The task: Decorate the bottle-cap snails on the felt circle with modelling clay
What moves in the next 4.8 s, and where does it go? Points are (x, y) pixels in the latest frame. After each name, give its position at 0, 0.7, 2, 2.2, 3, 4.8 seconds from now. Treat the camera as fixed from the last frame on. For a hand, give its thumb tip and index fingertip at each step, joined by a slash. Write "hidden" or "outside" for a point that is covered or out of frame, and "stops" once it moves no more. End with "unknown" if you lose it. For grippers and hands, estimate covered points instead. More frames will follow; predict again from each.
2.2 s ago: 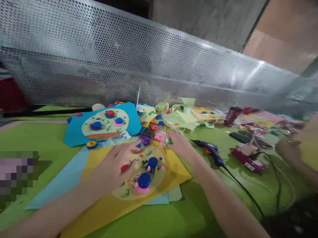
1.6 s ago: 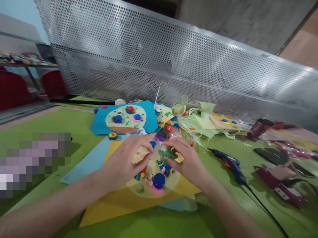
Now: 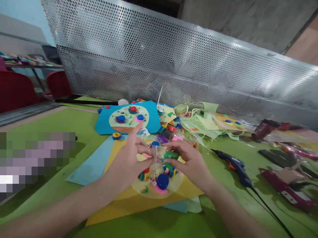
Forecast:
clear plastic bag of green clay: (169, 157) (193, 143) (168, 159) (167, 158) (167, 165) (171, 163)
right hand: (167, 158)/(164, 147) (188, 141)/(188, 137) (168, 159)/(164, 148) (168, 158)/(166, 146) (164, 167)/(164, 143) (171, 160)/(172, 140)

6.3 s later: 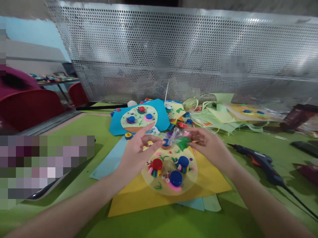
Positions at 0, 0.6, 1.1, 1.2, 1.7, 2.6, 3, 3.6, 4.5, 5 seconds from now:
clear plastic bag of green clay: (181, 141) (174, 151) (174, 155) (172, 158) (174, 160) (171, 156) (172, 156) (173, 148) (202, 145) (205, 140)
left hand: (163, 141)/(155, 125) (162, 141)/(150, 121) (165, 147)/(156, 124) (165, 148)/(156, 123) (168, 155)/(151, 120) (167, 155)/(148, 125) (163, 151)/(159, 149) (159, 137)/(156, 136) (162, 138)/(156, 126) (166, 144)/(162, 131)
right hand: (189, 144)/(185, 133) (184, 152)/(181, 139) (182, 155)/(177, 144) (181, 158)/(176, 145) (178, 159)/(175, 146) (173, 174)/(166, 157) (174, 172)/(167, 154) (178, 156)/(174, 144) (202, 139)/(201, 138) (175, 159)/(171, 142)

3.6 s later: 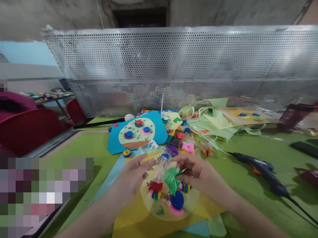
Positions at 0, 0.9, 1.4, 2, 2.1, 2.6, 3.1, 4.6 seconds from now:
clear plastic bag of green clay: (170, 177) (202, 158) (204, 160) stops
left hand: (157, 159)/(155, 155) (160, 163)/(154, 146) (164, 169)/(160, 151) (175, 218)/(179, 173) (177, 226)/(180, 175) (176, 216)/(180, 172) (168, 178)/(162, 160) (164, 190)/(174, 162)
right hand: (178, 178)/(173, 164) (201, 151)/(201, 150) (176, 179)/(170, 161) (170, 197)/(168, 166) (170, 198)/(167, 166) (170, 198)/(165, 168) (174, 197)/(168, 167) (182, 173)/(179, 178)

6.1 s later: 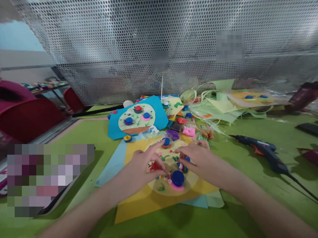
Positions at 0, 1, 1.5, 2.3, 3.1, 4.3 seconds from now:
small piece of green clay: (164, 174) (162, 185) (161, 185) (158, 184) hidden (160, 188)
left hand: (165, 169)/(166, 142) (163, 184)/(157, 157) (161, 183)/(156, 157) (156, 182)/(151, 158) (150, 192)/(156, 160) (140, 181)/(139, 159)
right hand: (181, 157)/(177, 159) (179, 162)/(176, 160) (178, 164)/(172, 161) (176, 187)/(159, 180) (176, 186)/(161, 183) (176, 182)/(158, 176)

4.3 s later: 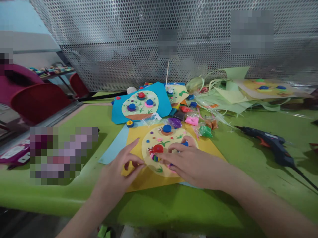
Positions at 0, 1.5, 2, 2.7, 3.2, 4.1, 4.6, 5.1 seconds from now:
clear plastic bag of green clay: (205, 131) (204, 126) (195, 127) (180, 141) (184, 137) hidden hidden (194, 126)
left hand: (140, 161)/(139, 141) (234, 221)/(248, 202) (167, 132)/(171, 116) (170, 138)/(162, 107) (168, 132)/(155, 110) (174, 138)/(174, 120) (184, 164)/(194, 134) (187, 169)/(195, 137)
right hand: (174, 165)/(157, 157) (197, 129)/(198, 120) (187, 136)/(185, 121) (171, 155)/(166, 131) (177, 142)/(174, 123) (177, 147)/(175, 124) (179, 151)/(174, 124) (183, 146)/(175, 122)

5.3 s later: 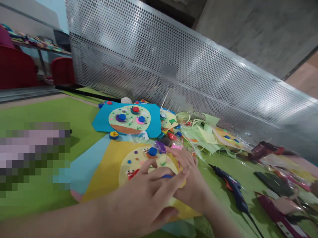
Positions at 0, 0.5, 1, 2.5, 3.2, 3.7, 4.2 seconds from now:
left hand: (172, 209)/(190, 175) (176, 205)/(188, 177) (169, 198)/(187, 173) (178, 199)/(179, 149) (169, 206)/(180, 157) (168, 199)/(181, 154) (173, 187)/(167, 153)
right hand: (168, 180)/(165, 152) (167, 180)/(164, 152) (166, 184)/(164, 153) (162, 188)/(164, 160) (164, 184)/(174, 150) (163, 187)/(171, 149) (167, 189)/(167, 153)

